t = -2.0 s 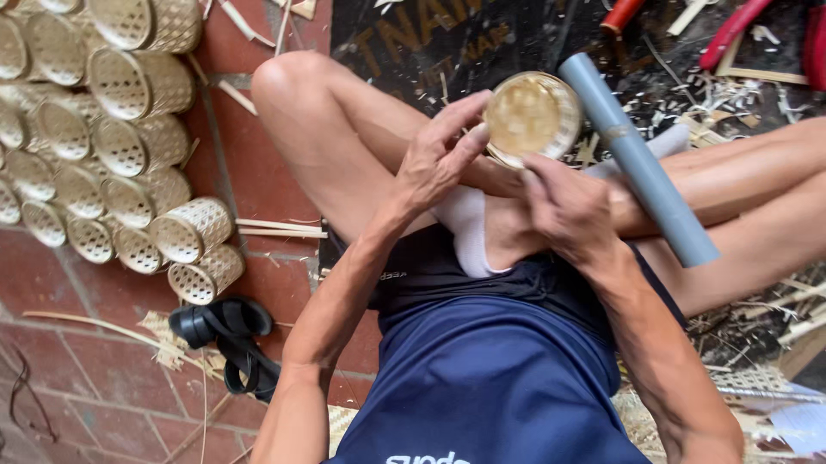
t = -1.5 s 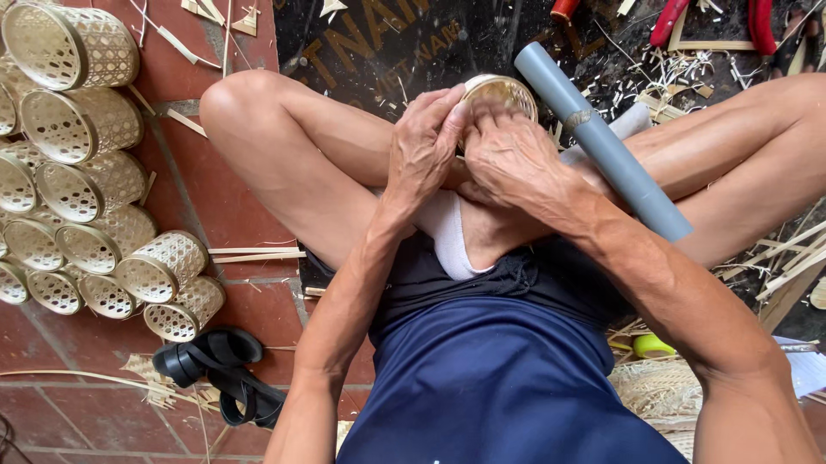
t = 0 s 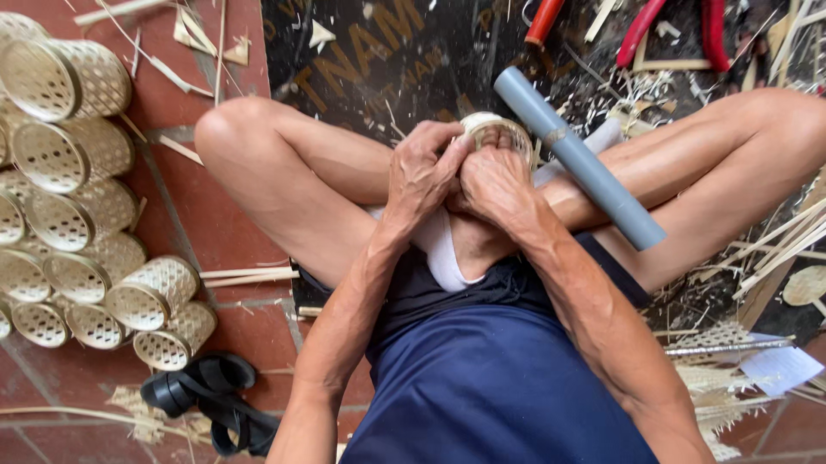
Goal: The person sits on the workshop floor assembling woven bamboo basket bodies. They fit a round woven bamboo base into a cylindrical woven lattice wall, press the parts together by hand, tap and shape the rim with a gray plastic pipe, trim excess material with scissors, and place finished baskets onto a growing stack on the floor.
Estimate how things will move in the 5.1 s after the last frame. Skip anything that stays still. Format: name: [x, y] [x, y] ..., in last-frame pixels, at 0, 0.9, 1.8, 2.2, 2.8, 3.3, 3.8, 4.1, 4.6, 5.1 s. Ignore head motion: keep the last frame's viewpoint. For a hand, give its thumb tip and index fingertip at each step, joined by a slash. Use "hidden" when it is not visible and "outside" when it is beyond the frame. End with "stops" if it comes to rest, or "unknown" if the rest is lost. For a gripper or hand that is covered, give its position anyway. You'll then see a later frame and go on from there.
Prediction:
woven bamboo basket: [496, 139] [482, 100] [482, 100] [486, 91] [492, 93] [495, 105] [491, 104] [490, 112] [498, 103] [487, 106]
left hand: [465, 143]/[462, 132] [471, 79]/[474, 65] [471, 73]/[481, 59] [469, 85]/[470, 72] [470, 93]/[468, 79] [464, 103]/[465, 77] [460, 112]/[458, 87] [462, 110]/[458, 88] [466, 108]/[461, 85] [451, 105]/[453, 83]
right hand: [453, 193]/[474, 156] [474, 148]/[470, 132] [468, 145]/[469, 124] [479, 146]/[485, 138] [480, 139]/[469, 114] [468, 156]/[474, 114] [471, 138]/[471, 114] [472, 156]/[473, 125] [490, 151]/[488, 131] [474, 152]/[466, 109]

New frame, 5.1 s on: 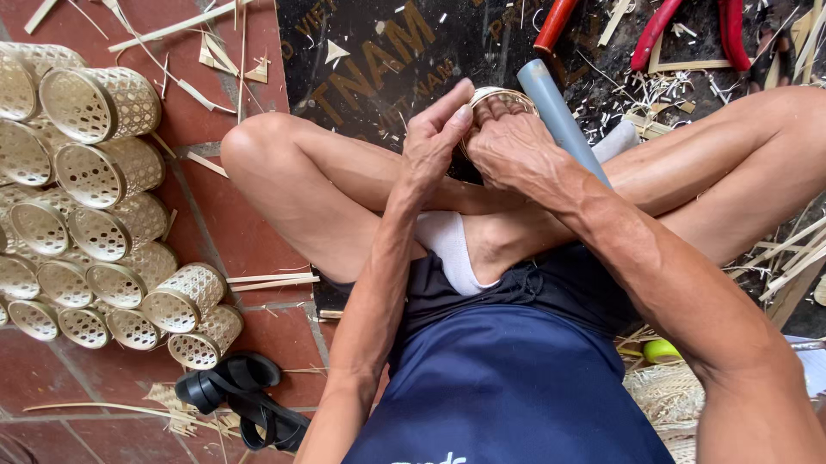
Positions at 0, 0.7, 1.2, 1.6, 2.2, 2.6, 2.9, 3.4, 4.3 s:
woven bamboo basket: [499, 112] [512, 108] [502, 113] [484, 118] [493, 112] [492, 134] [496, 139] [518, 140] [512, 149]
gray plastic pipe: [565, 129] [565, 129] [565, 129] [565, 129] [565, 129] [550, 172] [556, 168] [578, 166] [573, 177]
left hand: [464, 112]/[465, 90] [480, 97]/[478, 83] [469, 117]/[462, 97] [455, 131]/[450, 106] [461, 119]/[459, 100] [459, 140]/[453, 115] [474, 162]/[464, 133] [498, 178]/[484, 139] [482, 203]/[477, 165]
right hand: [488, 158]/[479, 116] [488, 143]/[493, 115] [487, 164]/[494, 146] [486, 169]/[492, 166] [480, 160]/[489, 154] [531, 132]/[537, 114] [530, 120]/[524, 105] [567, 107]/[570, 79] [551, 123]/[569, 88]

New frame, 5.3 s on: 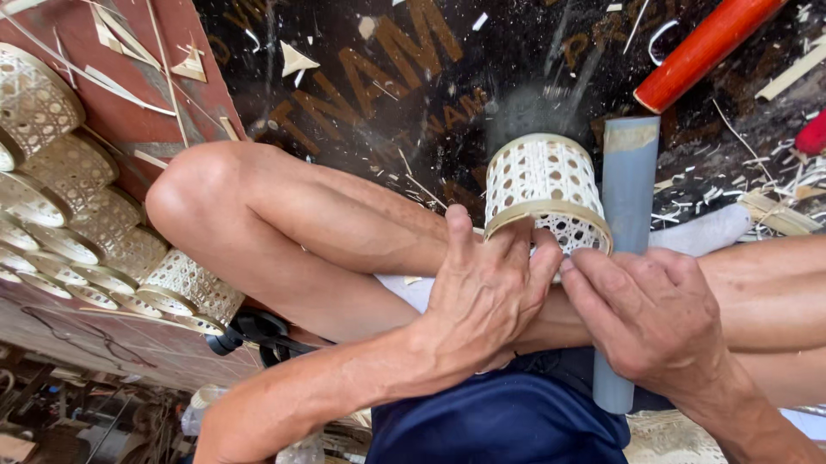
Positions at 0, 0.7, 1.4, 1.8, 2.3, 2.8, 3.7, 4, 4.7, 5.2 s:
woven bamboo basket: [546, 196] [543, 215] [509, 142] [543, 128] [549, 113] [543, 96] [561, 115] [525, 124] [448, 277] [446, 340]
gray plastic pipe: [623, 258] [623, 258] [594, 232] outside [567, 458] [568, 460] [611, 463] outside outside outside
left hand: [535, 272]/[538, 233] [520, 314]/[529, 277] [509, 181]/[491, 189] [515, 155]/[489, 175] [529, 148]/[493, 164] [527, 147]/[498, 147] [534, 136]/[498, 146] [505, 171]/[507, 167] [384, 310]/[438, 237] [408, 349]/[445, 274]
right hand: [585, 293]/[572, 260] [587, 317]/[567, 278] [574, 174]/[600, 90] [805, 452]/outside [540, 339]/[633, 400] [533, 317]/[626, 355] [580, 290]/[656, 285] outside outside [440, 361]/[426, 308]

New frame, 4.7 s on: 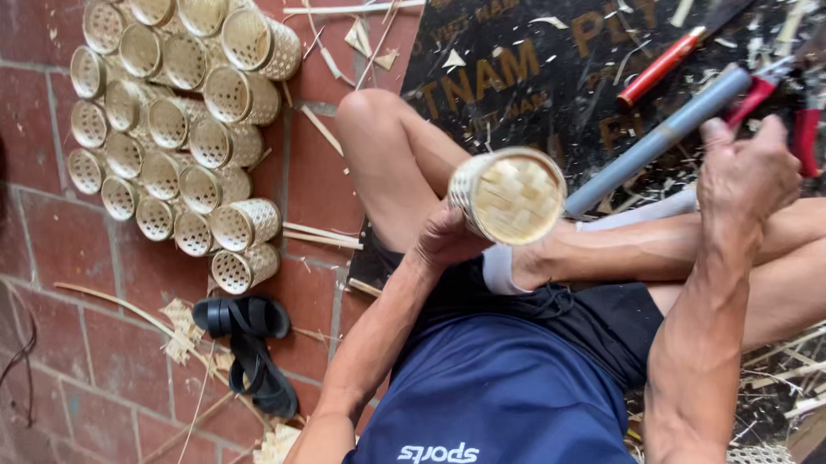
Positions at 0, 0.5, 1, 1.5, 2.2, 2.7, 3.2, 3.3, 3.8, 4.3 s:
woven bamboo basket: [507, 196] [483, 280] [474, 268] [480, 252] [512, 143] [540, 159] [545, 158] stops
gray plastic pipe: [658, 142] [658, 142] [658, 142] [658, 142] [658, 142] [720, 201] [597, 187] [623, 193] [592, 207] [574, 174]
left hand: [456, 213]/[502, 175] [445, 292]/[480, 253] [429, 283]/[467, 252] [428, 265]/[471, 234] [510, 170]/[509, 171] [534, 204]/[520, 139] [538, 203]/[525, 141] stops
right hand: [707, 117]/[744, 128] [489, 263]/[479, 235] [507, 278]/[496, 222] [536, 234]/[516, 199] [634, 123]/[714, 103] [689, 244]/[769, 193] [579, 219]/[629, 176] [585, 211]/[635, 169] [567, 215]/[564, 174] [543, 191]/[566, 142]

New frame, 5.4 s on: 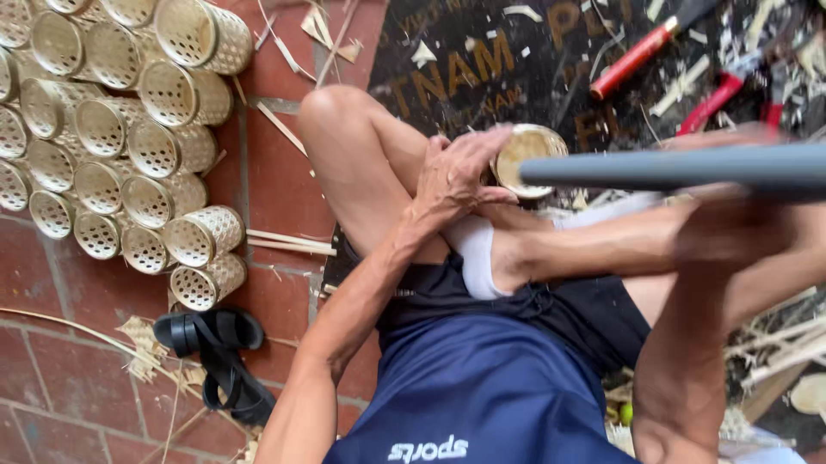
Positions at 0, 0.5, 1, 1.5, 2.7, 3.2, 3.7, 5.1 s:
woven bamboo basket: [529, 160] [545, 144] [589, 183] [687, 274] [692, 179] [672, 232] [669, 258] [664, 269]
gray plastic pipe: [684, 169] [648, 104] [652, 137] stops
glue bottle with red nozzle: hidden hidden hidden hidden hidden [697, 288] hidden [699, 268]
left hand: [513, 203]/[504, 121] [529, 189]/[531, 95] [582, 222]/[587, 152] [669, 303]/[682, 236] [669, 206]/[679, 157] [642, 245]/[672, 248] [630, 277]/[663, 285] [655, 265]/[666, 228]
right hand: [671, 172]/[688, 159] [680, 61]/[710, 68] [630, 178]/[642, 160] [796, 224]/[812, 202] [815, 164]/[815, 138] [718, 335]/[707, 273] [721, 338]/[705, 265] [703, 275]/[711, 253]

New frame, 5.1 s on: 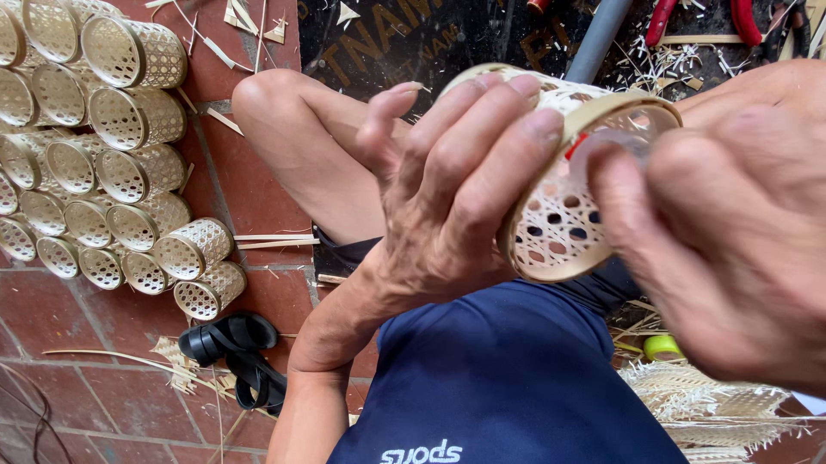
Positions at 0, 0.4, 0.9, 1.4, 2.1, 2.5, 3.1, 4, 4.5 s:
woven bamboo basket: [568, 168] [579, 206] [570, 210] [547, 228] [471, 125] [481, 122] [512, 136] [405, 137] [463, 117]
glue bottle with red nozzle: [604, 157] [592, 156] [578, 168] [520, 196] [724, 173] [675, 157] [553, 205] [579, 187] [579, 130]
left hand: [573, 169]/[538, 117] [593, 225]/[523, 116] [594, 241]/[515, 121] [579, 239]/[500, 142] [414, 180]/[413, 58] [388, 129]/[489, 105] [426, 132]/[531, 126] [304, 187]/[363, 98] [375, 152]/[469, 119]
right hand: [610, 164]/[614, 137] [615, 168]/[619, 170] [601, 184]/[594, 170] [590, 209]/[565, 172] [658, 200]/[661, 140] [664, 197]/[676, 133] [566, 235]/[561, 172] [579, 216]/[584, 153] [564, 154]/[599, 100]

